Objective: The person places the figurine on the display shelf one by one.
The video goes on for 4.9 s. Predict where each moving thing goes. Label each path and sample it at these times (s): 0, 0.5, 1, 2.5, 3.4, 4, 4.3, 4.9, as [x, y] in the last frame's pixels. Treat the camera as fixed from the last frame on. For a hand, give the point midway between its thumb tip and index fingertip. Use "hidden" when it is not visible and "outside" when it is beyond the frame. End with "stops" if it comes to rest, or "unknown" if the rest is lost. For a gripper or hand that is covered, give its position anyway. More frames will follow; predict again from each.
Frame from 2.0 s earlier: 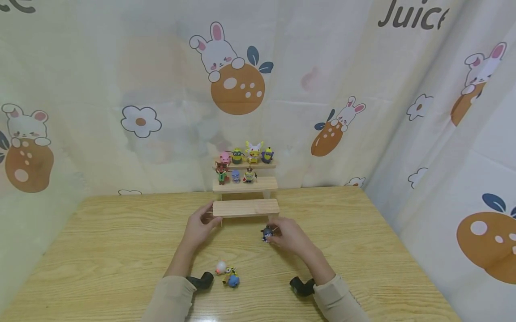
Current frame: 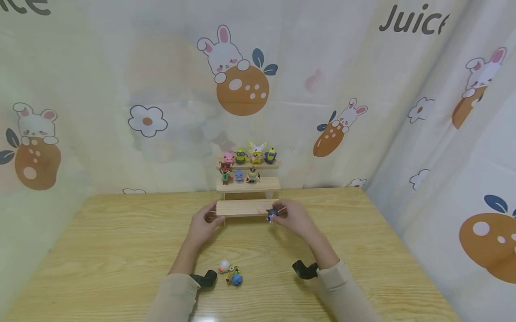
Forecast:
dark purple and white figurine: [272, 215] [269, 178] stops
right hand: [279, 211] [279, 175] [278, 170] [275, 172] [278, 170] [249, 213] [239, 227] [232, 254]

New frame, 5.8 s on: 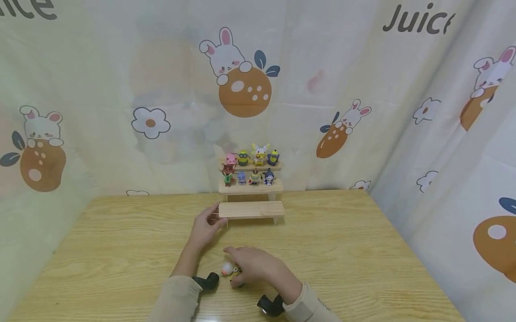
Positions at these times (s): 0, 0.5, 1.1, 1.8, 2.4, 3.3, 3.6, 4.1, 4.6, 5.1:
yellow and blue minion figurine: [235, 272] [246, 252] [247, 242] [248, 239] [249, 239] [248, 239] [248, 237] [241, 209] [231, 204] [230, 204]
right hand: [237, 264] [246, 243] [250, 240] [251, 239] [252, 236] [254, 237] [253, 233] [247, 206] [238, 199] [237, 199]

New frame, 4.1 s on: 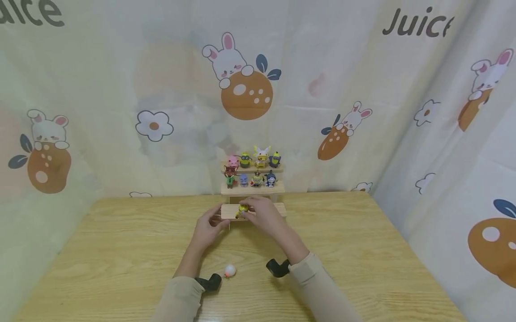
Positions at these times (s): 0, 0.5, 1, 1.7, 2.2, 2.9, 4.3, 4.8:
yellow and blue minion figurine: [243, 210] [233, 205] stops
white and pink round figurine: [230, 271] [230, 271] [230, 271] [230, 271] [230, 271] [229, 270] [239, 249] [252, 227]
right hand: [249, 207] [240, 200] [239, 201] [244, 204] [235, 267] [237, 268] [247, 246] [260, 225]

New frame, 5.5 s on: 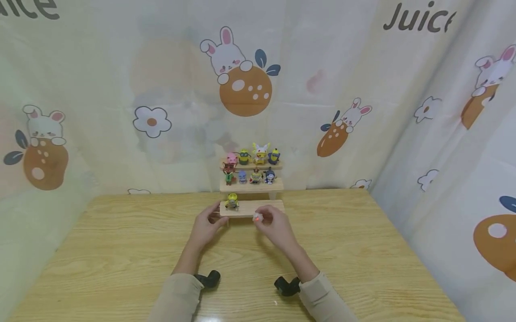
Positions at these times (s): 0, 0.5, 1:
white and pink round figurine: [258, 218] [250, 202] [246, 202]
right hand: [264, 215] [256, 199] [253, 198]

